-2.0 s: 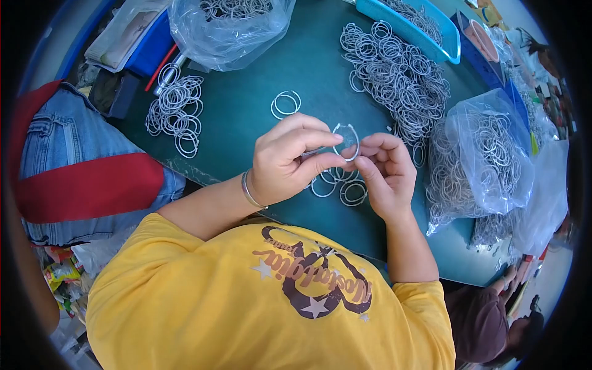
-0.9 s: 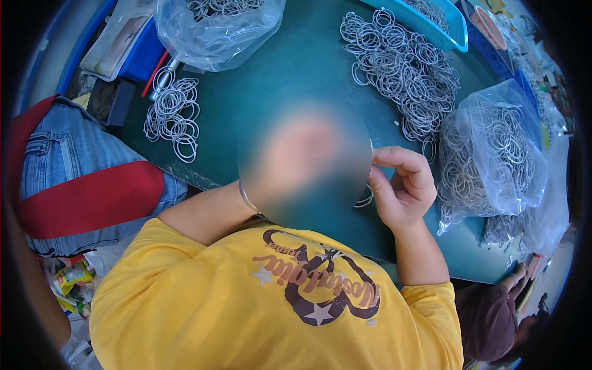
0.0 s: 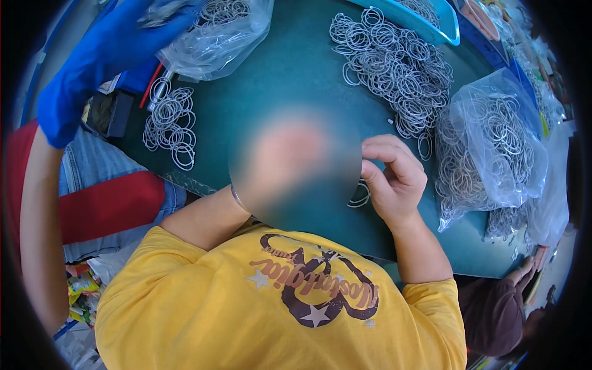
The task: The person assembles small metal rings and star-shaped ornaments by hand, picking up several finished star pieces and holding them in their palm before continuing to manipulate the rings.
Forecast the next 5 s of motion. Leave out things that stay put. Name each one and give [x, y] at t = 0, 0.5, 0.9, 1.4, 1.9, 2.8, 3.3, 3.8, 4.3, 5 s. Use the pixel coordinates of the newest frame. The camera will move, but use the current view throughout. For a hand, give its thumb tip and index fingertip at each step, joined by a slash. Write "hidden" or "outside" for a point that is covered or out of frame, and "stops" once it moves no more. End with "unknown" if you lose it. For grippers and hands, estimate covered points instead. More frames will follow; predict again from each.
silver metal ring: [342, 154] [334, 155] [253, 54] hidden hidden hidden hidden hidden hidden hidden
silver metal ring: hidden hidden [260, 94] [255, 66] [339, 145] [352, 145] [352, 145] [350, 135] [347, 136] [349, 141]
left hand: [326, 155]/[329, 135] [319, 164]/[318, 152] [251, 59]/[246, 62] [236, 47]/[245, 28] [328, 117]/[348, 92] [335, 157]/[337, 141] [331, 152]/[332, 142] [325, 139]/[328, 127] [322, 144]/[325, 135] [324, 143]/[331, 126]
right hand: [354, 161]/[364, 145] [351, 164]/[360, 150] [353, 154]/[354, 149] [348, 156]/[351, 151] [354, 154]/[359, 144] [362, 148]/[362, 142] [359, 147]/[360, 140] [362, 148]/[367, 133] [357, 152]/[363, 136] [357, 158]/[360, 131]

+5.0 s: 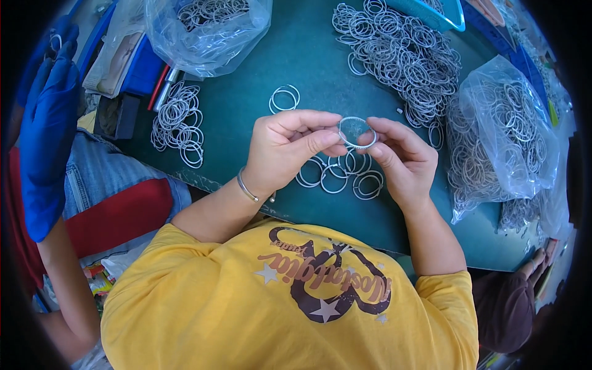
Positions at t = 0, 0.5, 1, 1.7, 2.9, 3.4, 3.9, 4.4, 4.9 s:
silver metal ring: [357, 132] [355, 137] [361, 134] [248, 24] hidden hidden hidden hidden hidden
silver metal ring: hidden hidden hidden hidden hidden hidden outside outside [376, 125]
left hand: [331, 135]/[338, 117] [332, 140]/[335, 129] [349, 153]/[350, 140] [244, 39]/[235, 25] [338, 142]/[339, 130] [332, 171]/[336, 160] [335, 169]/[347, 152] [336, 148]/[340, 134] [341, 147]/[343, 128]
right hand: [366, 149]/[368, 121] [367, 144]/[373, 134] [369, 140]/[371, 134] [377, 134]/[372, 124] outside outside outside outside [402, 124]/[392, 114]

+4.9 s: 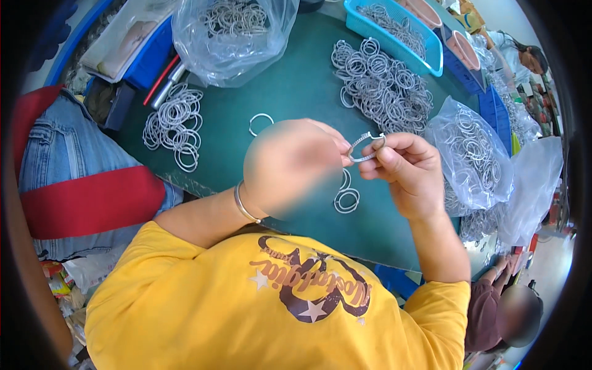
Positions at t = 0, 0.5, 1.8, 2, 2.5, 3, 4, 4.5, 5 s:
silver metal ring: [366, 148] [353, 149] [343, 155] [343, 158] [295, 101] [175, 13] [170, 5] [168, 2] [329, 135]
left hand: [336, 163]/[341, 147] [331, 164]/[334, 151] [327, 158]/[331, 151] [327, 159]/[330, 154] [280, 92]/[280, 82] [169, 9]/[167, 4] [167, 0]/outside [165, 2]/outside [318, 120]/[320, 116]
right hand: [386, 148]/[379, 141] [349, 162]/[347, 152] [344, 165]/[358, 150] [345, 163]/[355, 152] [356, 161]/[363, 146] [366, 155]/[365, 149] [363, 155]/[361, 152] [355, 159]/[355, 155] [338, 152]/[350, 134]

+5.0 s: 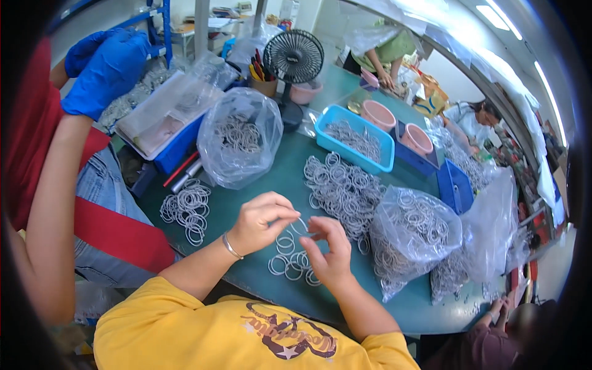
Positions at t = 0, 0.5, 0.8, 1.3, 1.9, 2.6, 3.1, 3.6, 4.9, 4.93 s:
silver metal ring: [253, 220] [253, 220] [253, 220] [252, 219] [291, 250] [297, 254] [298, 249] stops
left hand: [291, 216]/[292, 212] [246, 339]/[253, 329] [202, 353]/[204, 346] [158, 366]/[162, 361] [289, 266]/[288, 259] [295, 265]/[288, 255] [288, 253]/[288, 246] [289, 254]/[292, 248] [283, 251]/[286, 243] [283, 251]/[287, 243]
right hand: [306, 237]/[313, 224] [364, 156]/[362, 158] [364, 151]/[362, 150] [258, 215]/[263, 211] [303, 247]/[304, 243] [300, 260]/[302, 257] [304, 256]/[306, 249] [309, 256]/[312, 248] stops

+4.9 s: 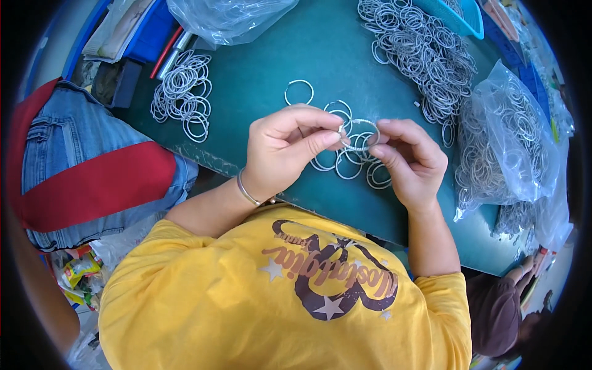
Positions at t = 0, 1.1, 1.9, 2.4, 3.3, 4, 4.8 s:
silver metal ring: [360, 135] outside hidden hidden hidden hidden hidden
silver metal ring: hidden hidden [304, 130] [321, 133] [361, 144] [363, 146] [358, 145]
left hand: [331, 136]/[338, 122] [297, 25]/[303, 15] [304, 148]/[307, 140] [281, 129]/[277, 128] [336, 146]/[338, 134] [340, 157]/[340, 145] [336, 158]/[339, 147]
right hand: [370, 149]/[377, 126] [388, 129]/[385, 126] [355, 70]/[352, 61] [285, 60]/[287, 56] [373, 146]/[379, 142] [370, 147]/[376, 141] [370, 143]/[366, 135]

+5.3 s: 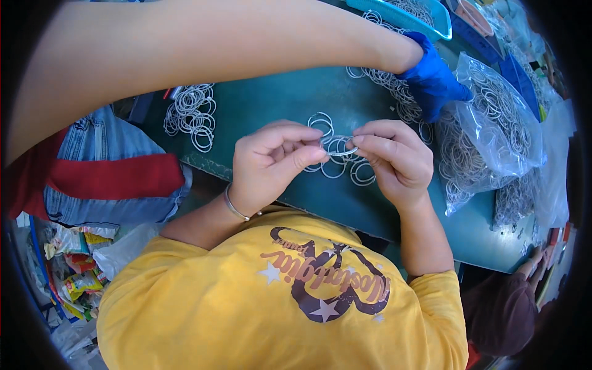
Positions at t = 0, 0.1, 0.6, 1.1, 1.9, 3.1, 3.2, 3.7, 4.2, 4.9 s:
silver metal ring: [291, 127] [291, 127] [291, 127] [291, 127] [291, 127] [307, 164] [320, 171] [332, 181] [345, 188] [344, 190]
silver metal ring: [340, 148] [336, 149] [349, 206] [347, 219] [339, 223] [260, 179] [270, 183] [297, 192] [308, 197] [309, 197]
left hand: [315, 155]/[318, 139] [314, 156]/[319, 138] [315, 196]/[320, 192] [321, 219]/[328, 208] [318, 223]/[322, 214] [280, 155]/[292, 165] [299, 169]/[306, 174] [320, 179]/[321, 174] [327, 193]/[330, 183] [330, 194]/[331, 185]
right hand: [358, 146]/[357, 139] [355, 159]/[355, 150] [358, 210]/[373, 208] [347, 229]/[357, 207] [342, 229]/[345, 212] [314, 170]/[312, 166] [323, 182]/[320, 179] [340, 195]/[347, 184] [349, 195]/[357, 186] [349, 195]/[353, 188]

